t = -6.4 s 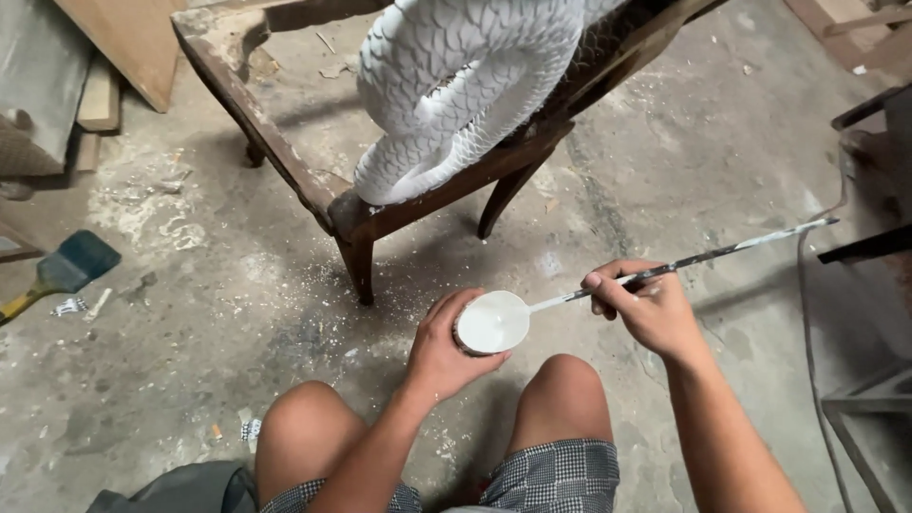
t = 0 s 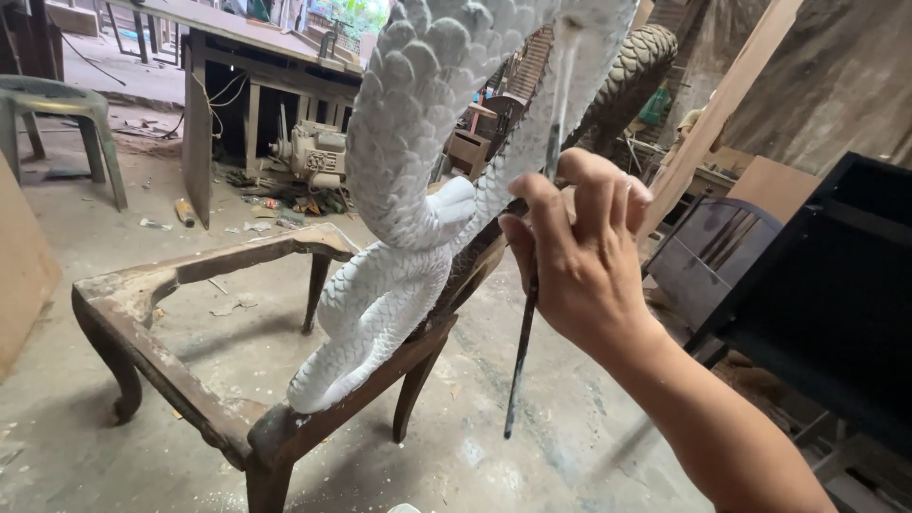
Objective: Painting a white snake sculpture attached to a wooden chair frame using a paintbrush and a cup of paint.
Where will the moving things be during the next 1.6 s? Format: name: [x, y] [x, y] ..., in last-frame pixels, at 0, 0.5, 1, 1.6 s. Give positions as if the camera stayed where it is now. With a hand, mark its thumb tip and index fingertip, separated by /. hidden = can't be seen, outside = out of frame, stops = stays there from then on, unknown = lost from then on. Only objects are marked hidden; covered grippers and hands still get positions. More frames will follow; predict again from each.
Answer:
long thin paintbrush: [542, 235] [542, 260] [631, 413] [490, 484]
right hand: [507, 216]/[524, 191] [509, 233]/[531, 205] [584, 378]/[570, 352] [426, 507]/outside

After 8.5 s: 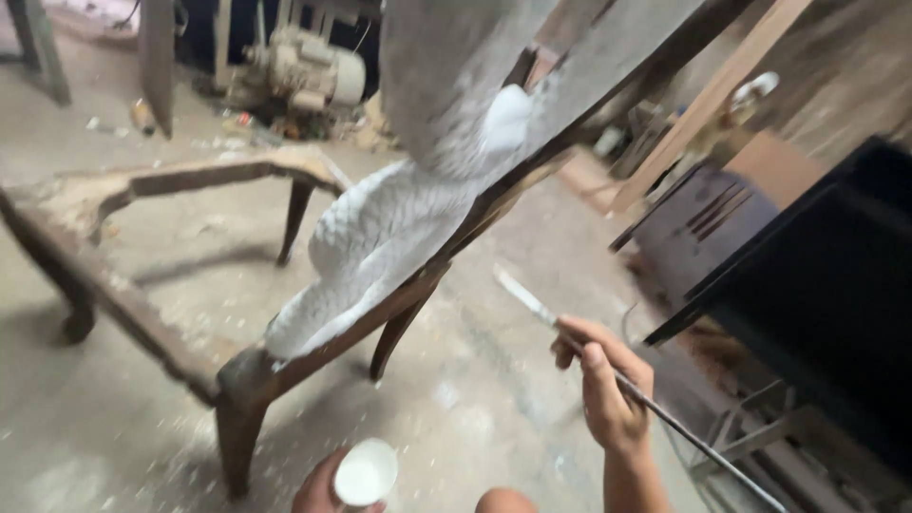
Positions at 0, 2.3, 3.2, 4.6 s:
long thin paintbrush: [638, 395] [609, 277] [463, 479] [683, 324]
right hand: [586, 348]/[562, 324] [582, 234]/[608, 166] [399, 475]/[399, 477] [633, 286]/[636, 274]

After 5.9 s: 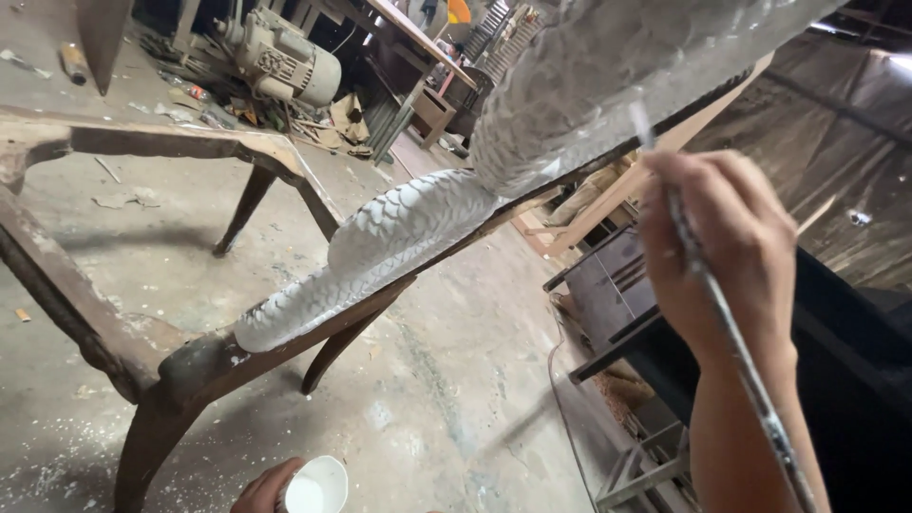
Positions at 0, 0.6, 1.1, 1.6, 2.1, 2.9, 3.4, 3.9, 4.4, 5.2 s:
long thin paintbrush: [705, 285] [723, 278] [689, 300] [684, 315] [728, 305] [656, 311] [650, 377] [487, 476] [453, 480] [475, 458]
paper cup of white paint: [314, 487] [312, 497] [317, 491] [317, 494] [313, 492] [311, 495] [314, 503] [333, 495] [332, 496] [314, 498]
left hand: [323, 505]/[298, 454] outside/[298, 460] outside/[305, 456] outside/[300, 460] [318, 511]/[295, 461] outside/[295, 468] outside/[298, 470] outside/[317, 465] outside/[320, 465] outside/[299, 466]
right hand: [661, 167]/[652, 161] [666, 159]/[654, 169] [641, 186]/[633, 208] [660, 205]/[645, 215] [687, 209]/[673, 201] [649, 234]/[641, 232] [616, 328]/[607, 318] [417, 474]/[409, 475] [381, 486]/[373, 485] [434, 459]/[425, 469]

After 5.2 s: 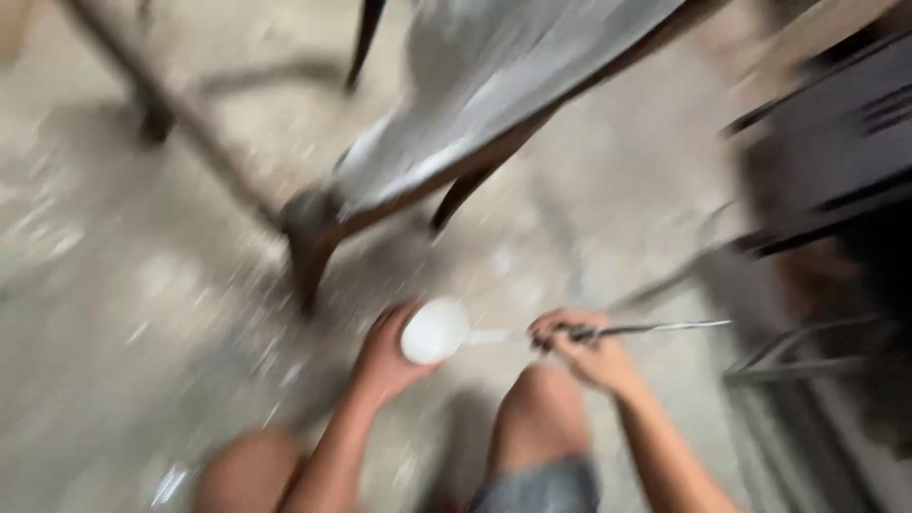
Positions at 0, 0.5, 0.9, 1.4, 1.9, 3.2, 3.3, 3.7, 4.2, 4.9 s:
long thin paintbrush: [598, 332] outside outside hidden outside outside hidden outside outside outside
right hand: [549, 325]/[540, 331] outside outside outside outside outside unknown

